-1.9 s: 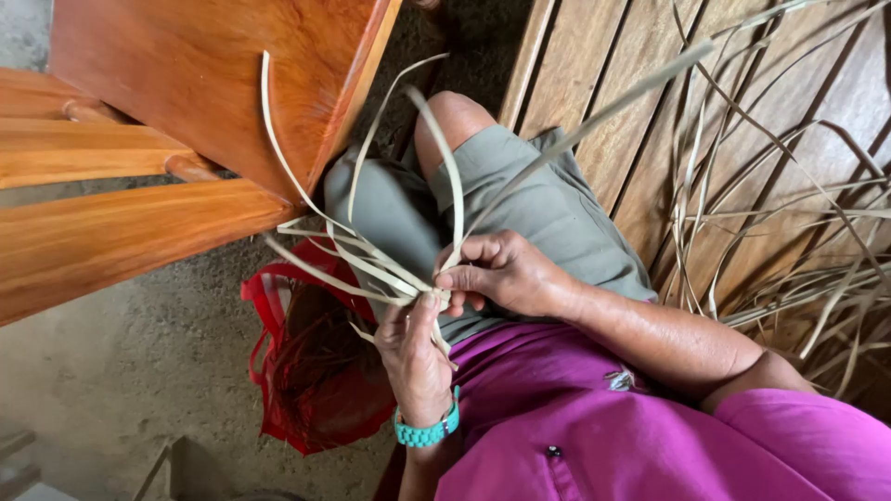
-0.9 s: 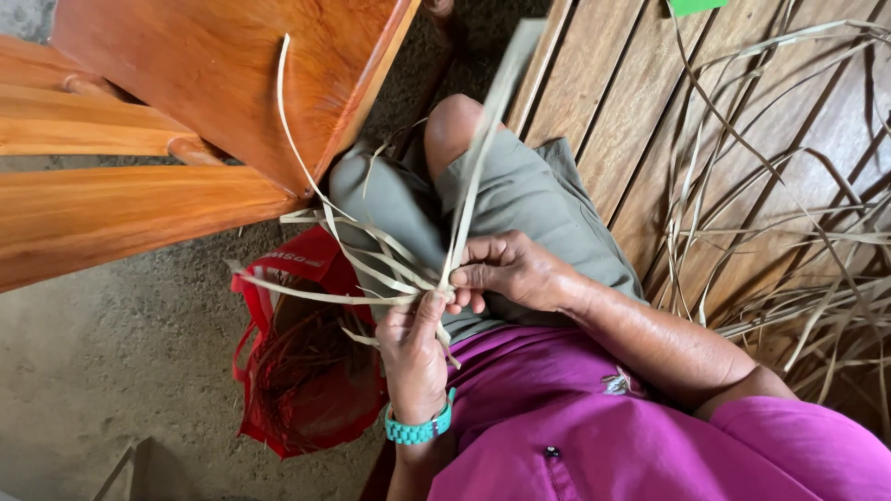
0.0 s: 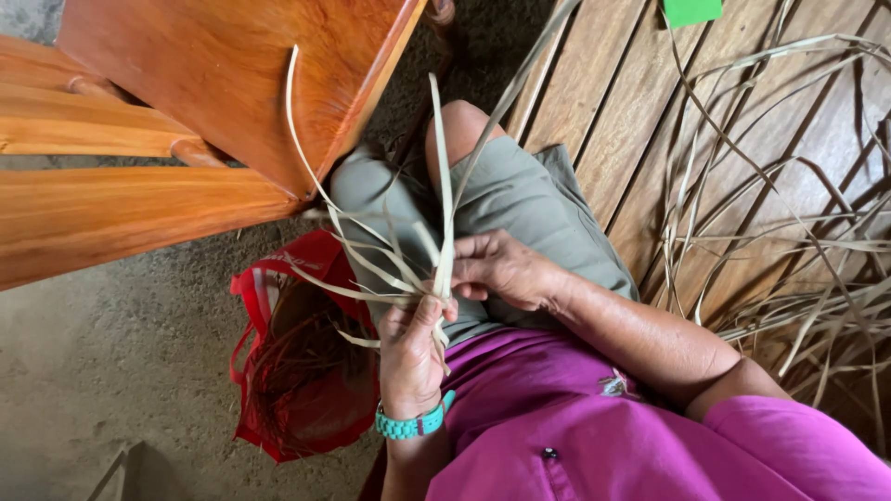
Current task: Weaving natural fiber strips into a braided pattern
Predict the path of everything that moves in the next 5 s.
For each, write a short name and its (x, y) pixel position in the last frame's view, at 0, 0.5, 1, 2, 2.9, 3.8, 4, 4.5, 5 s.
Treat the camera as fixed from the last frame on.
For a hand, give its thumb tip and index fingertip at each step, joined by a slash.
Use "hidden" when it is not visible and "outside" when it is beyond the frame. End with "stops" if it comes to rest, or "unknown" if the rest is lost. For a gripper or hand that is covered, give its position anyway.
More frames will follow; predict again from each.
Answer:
right hand: (448, 277)/(439, 280) (453, 264)/(446, 276) (432, 265)/(433, 272) (450, 274)/(443, 286) (446, 275)/(442, 284) (446, 294)/(438, 298) (447, 294)/(433, 294) (443, 301)/(442, 309) (439, 299)/(432, 303)

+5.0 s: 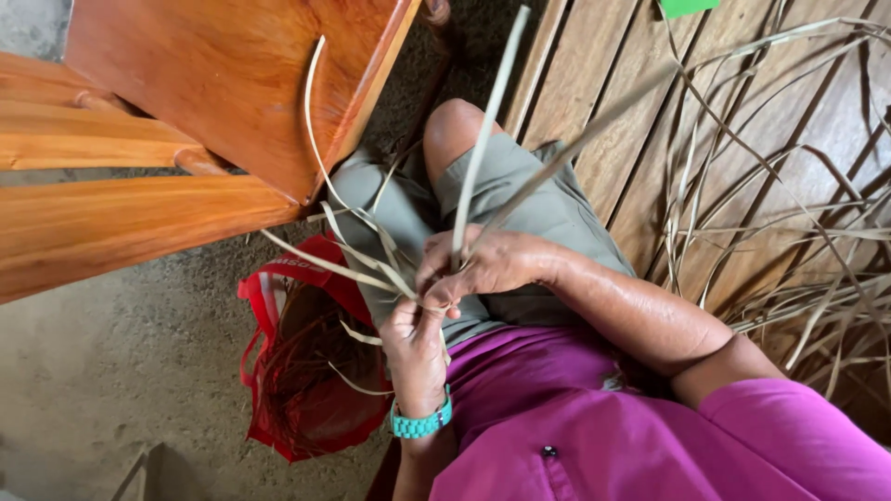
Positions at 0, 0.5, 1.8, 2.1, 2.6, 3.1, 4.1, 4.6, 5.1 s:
left hand: (438, 295)/(448, 298) (434, 302)/(435, 294) (427, 295)/(431, 290) (432, 297)/(434, 285) (444, 303)/(445, 286) (413, 305)/(426, 305) (424, 307)/(435, 309) (441, 304)/(444, 290) (448, 309)/(382, 265)
right hand: (436, 301)/(429, 306) (453, 143)/(424, 121) (469, 299)/(446, 282) (451, 294)/(442, 287) (432, 289)/(431, 293) (442, 277)/(425, 286) (434, 266)/(432, 272) (450, 280)/(443, 287) (434, 288)/(421, 295)

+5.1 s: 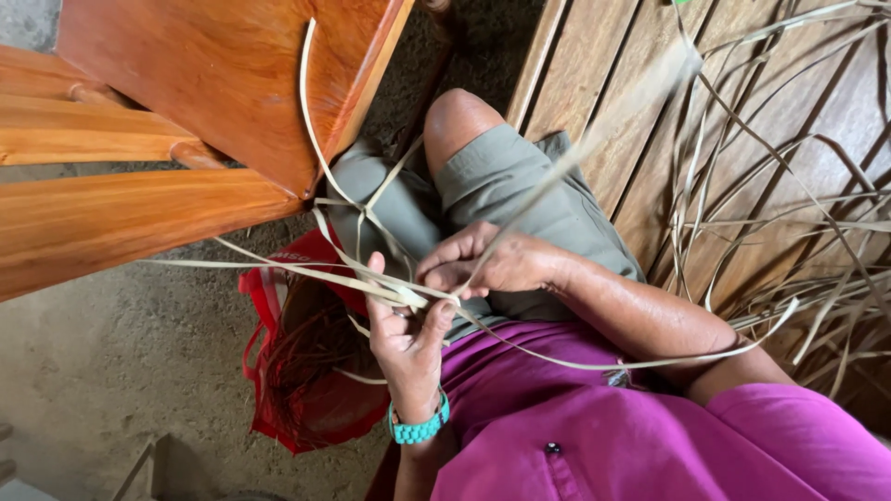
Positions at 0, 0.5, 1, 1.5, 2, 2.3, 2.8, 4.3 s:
left hand: (448, 305)/(381, 259) (458, 309)/(379, 258) (460, 310)/(377, 260) (474, 307)/(455, 287) (454, 308)/(398, 266) (454, 302)/(435, 286) (445, 305)/(441, 284) (436, 300)/(440, 287)
right hand: (434, 284)/(420, 291) (428, 300)/(415, 305) (441, 299)/(423, 310) (428, 306)/(409, 307) (432, 291)/(434, 297) (431, 273)/(430, 275) (462, 292)/(434, 290) (454, 275)/(452, 294)

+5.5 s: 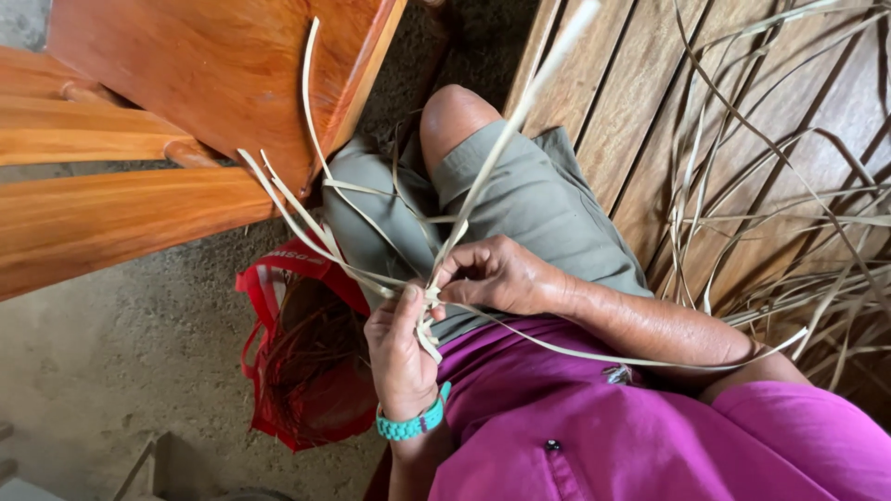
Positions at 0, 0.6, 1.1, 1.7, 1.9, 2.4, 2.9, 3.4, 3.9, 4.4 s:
left hand: (412, 293)/(424, 295) (409, 301)/(430, 285) (424, 308)/(432, 295) (426, 305)/(425, 292) (424, 303)/(431, 288) (427, 302)/(432, 284) (422, 302)/(421, 292) (425, 299)/(426, 288) (433, 295)/(432, 279) (426, 302)/(423, 284)

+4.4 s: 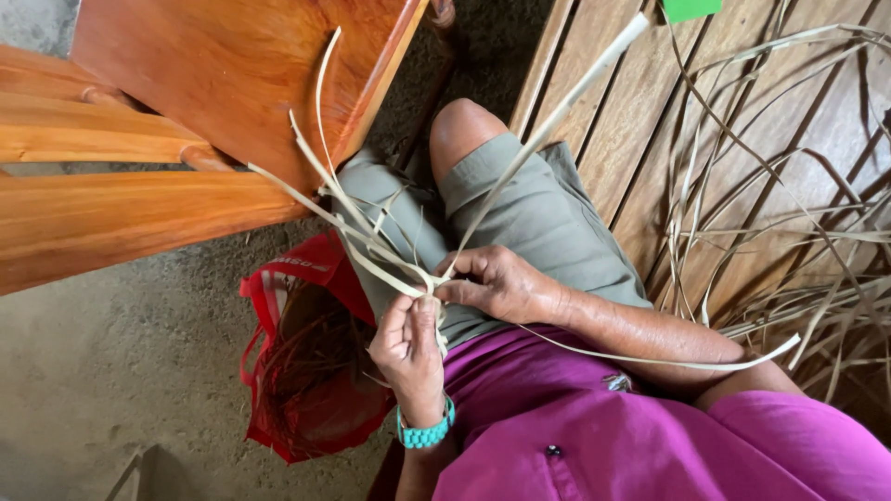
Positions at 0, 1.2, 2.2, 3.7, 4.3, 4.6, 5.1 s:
right hand: (443, 296)/(435, 294) (448, 299)/(434, 292) (453, 317)/(439, 297) (444, 292)/(435, 294) (452, 305)/(424, 283) (451, 311)/(422, 288) (447, 311)/(436, 303)

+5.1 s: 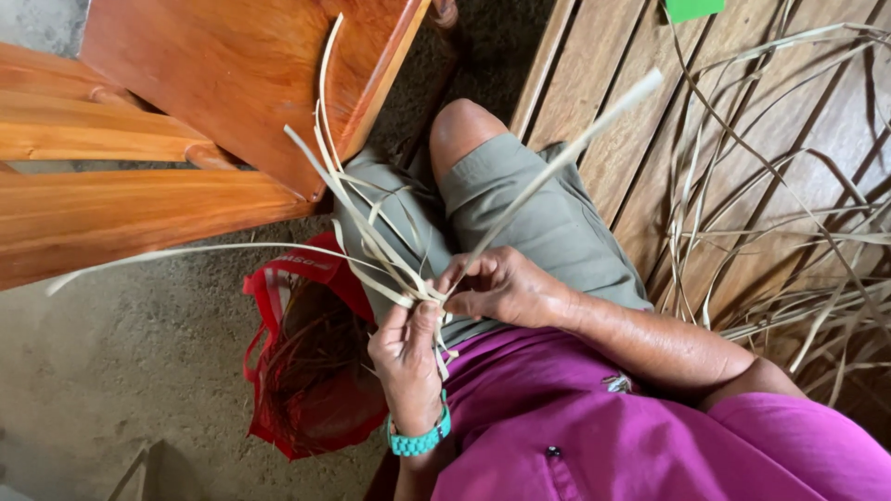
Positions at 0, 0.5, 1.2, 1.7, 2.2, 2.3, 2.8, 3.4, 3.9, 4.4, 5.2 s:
partly braided bunch of pale fiber strips: (430, 295) (426, 294) (430, 292) (433, 299) (432, 302) (432, 303) (426, 315) (423, 320) (418, 319) (427, 317) (402, 319)
left hand: (431, 305)/(431, 283) (434, 303)/(433, 296) (420, 295)/(433, 299) (409, 305)/(442, 283) (425, 305)/(432, 298) (428, 306)/(430, 293) (416, 314)/(423, 312) (414, 319)/(422, 311) (405, 317)/(413, 310) (416, 316)/(423, 309) (389, 316)/(394, 302)
right hand: (451, 310)/(440, 301) (445, 295)/(430, 283) (441, 285)/(438, 284) (443, 282)/(449, 284) (445, 288)/(446, 287) (445, 288)/(447, 288) (452, 295)/(437, 277) (445, 324)/(436, 321) (448, 318)/(429, 309) (454, 298)/(441, 283) (463, 328)/(475, 325)

